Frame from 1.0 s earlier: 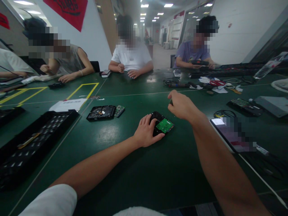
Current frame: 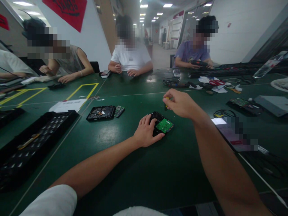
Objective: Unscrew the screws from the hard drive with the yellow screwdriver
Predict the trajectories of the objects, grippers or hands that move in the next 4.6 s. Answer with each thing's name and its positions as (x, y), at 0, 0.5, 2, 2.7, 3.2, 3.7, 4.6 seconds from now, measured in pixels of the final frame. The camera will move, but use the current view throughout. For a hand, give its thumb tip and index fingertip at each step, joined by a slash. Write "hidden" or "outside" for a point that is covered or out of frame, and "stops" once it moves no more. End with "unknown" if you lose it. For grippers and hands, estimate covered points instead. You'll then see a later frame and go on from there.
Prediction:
right hand: (165, 100)/(164, 99) (165, 99)/(165, 100) (166, 99)/(173, 101) (168, 104)/(164, 101) (165, 103)/(170, 101) (167, 105)/(166, 103) (167, 106)/(168, 103)

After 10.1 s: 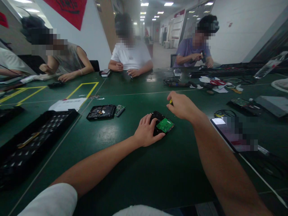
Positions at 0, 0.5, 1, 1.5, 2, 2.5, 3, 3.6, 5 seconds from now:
right hand: (169, 104)/(168, 99) (162, 102)/(164, 102) (165, 98)/(165, 98) (169, 97)/(168, 98) (172, 99)/(166, 98) (168, 97)/(164, 99) (166, 98)/(169, 101) (165, 100)/(168, 98) (169, 97)/(168, 99)

